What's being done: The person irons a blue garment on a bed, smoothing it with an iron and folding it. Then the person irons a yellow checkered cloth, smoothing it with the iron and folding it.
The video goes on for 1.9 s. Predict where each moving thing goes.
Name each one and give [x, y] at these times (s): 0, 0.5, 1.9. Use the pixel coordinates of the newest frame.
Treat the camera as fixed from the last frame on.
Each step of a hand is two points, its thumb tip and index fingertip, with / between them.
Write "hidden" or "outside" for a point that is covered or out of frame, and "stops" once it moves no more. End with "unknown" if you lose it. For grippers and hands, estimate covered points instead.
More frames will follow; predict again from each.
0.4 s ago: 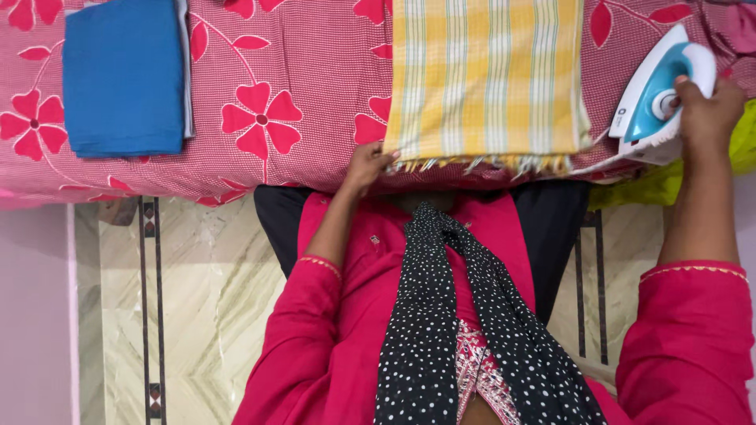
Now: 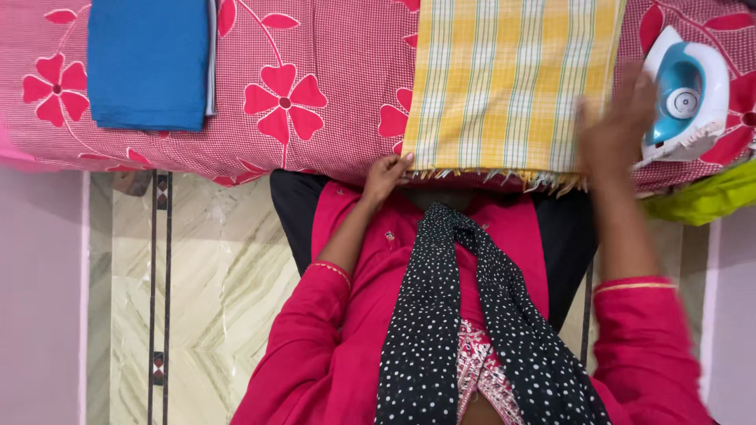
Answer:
left hand: [410, 160]/[412, 168] [416, 145]/[395, 127] [451, 139]/[424, 87]
right hand: [584, 114]/[629, 78] [544, 130]/[584, 99] [443, 106]/[448, 103]

